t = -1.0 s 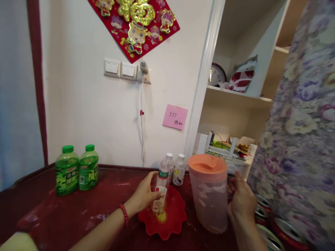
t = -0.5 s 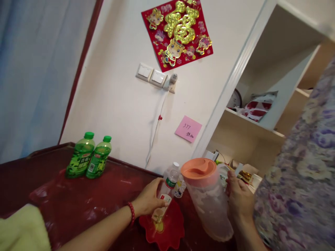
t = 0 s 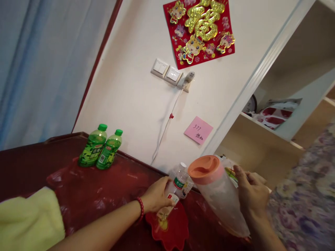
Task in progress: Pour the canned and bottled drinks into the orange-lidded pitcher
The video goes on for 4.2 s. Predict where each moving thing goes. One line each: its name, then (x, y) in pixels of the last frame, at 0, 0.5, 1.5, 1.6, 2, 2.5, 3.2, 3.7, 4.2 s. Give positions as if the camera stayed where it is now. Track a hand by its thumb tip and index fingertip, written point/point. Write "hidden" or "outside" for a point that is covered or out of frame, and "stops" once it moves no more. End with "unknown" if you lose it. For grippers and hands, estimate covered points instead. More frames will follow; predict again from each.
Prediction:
clear pitcher with orange lid: (219, 195) (222, 187) (222, 184) (222, 184) (221, 182) (221, 181) stops
right hand: (236, 165)/(234, 176) (233, 159)/(235, 169) (229, 154)/(236, 167) (228, 154)/(234, 166) (226, 153)/(233, 166) (225, 152)/(233, 165) stops

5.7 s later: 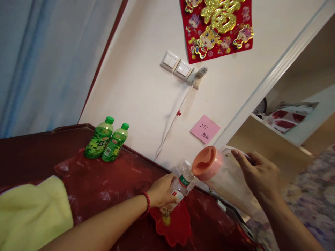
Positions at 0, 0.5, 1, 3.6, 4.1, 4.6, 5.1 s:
clear pitcher with orange lid: (228, 178) (228, 179) (228, 179) (241, 217) stops
white bottle cap: hidden hidden hidden outside outside (198, 187) (192, 171)
right hand: (234, 151)/(244, 166) (234, 150)/(242, 166) (234, 151)/(241, 165) (273, 250)/(279, 241) outside (196, 192)/(198, 178) (191, 170)/(196, 171)

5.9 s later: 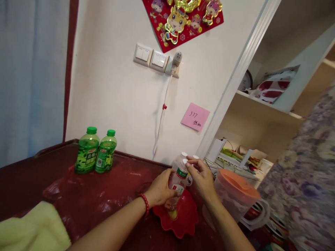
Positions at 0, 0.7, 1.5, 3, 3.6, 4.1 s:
right hand: (186, 163)/(187, 165) (184, 163)/(184, 159) (185, 163)/(180, 159) (189, 164)/(186, 163) (185, 165)/(185, 162) (185, 164)/(183, 160)

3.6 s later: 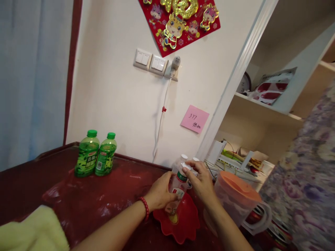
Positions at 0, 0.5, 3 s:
clear bottle with green, red and white label: (177, 190) (177, 192) (172, 164)
white bottle cap: (185, 166) (184, 167) (176, 147)
left hand: (178, 196)/(178, 177) (179, 198)/(178, 177) (171, 164)/(167, 150)

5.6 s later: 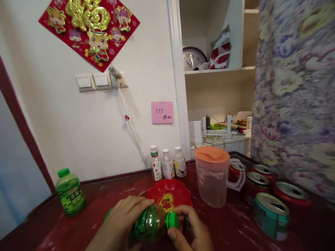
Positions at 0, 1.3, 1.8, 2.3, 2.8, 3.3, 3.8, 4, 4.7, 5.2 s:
clear pitcher with orange lid: (213, 176) (213, 176) (213, 176) (213, 176) (213, 176) (211, 177) (207, 172) (202, 171) (196, 160) (193, 157)
slimmer green tea bottle: (144, 224) hidden (161, 188) (161, 188) (160, 189) stops

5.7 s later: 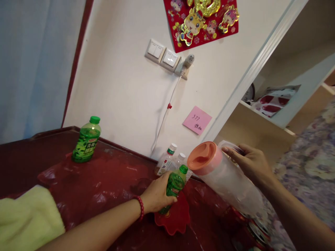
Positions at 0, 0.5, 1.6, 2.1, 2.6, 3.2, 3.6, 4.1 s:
clear pitcher with orange lid: (224, 178) (225, 175) (225, 172) (225, 172) (224, 170) stops
right hand: (223, 147)/(236, 159) (221, 146)/(235, 157) (217, 143)/(230, 153) (216, 143)/(227, 151) stops

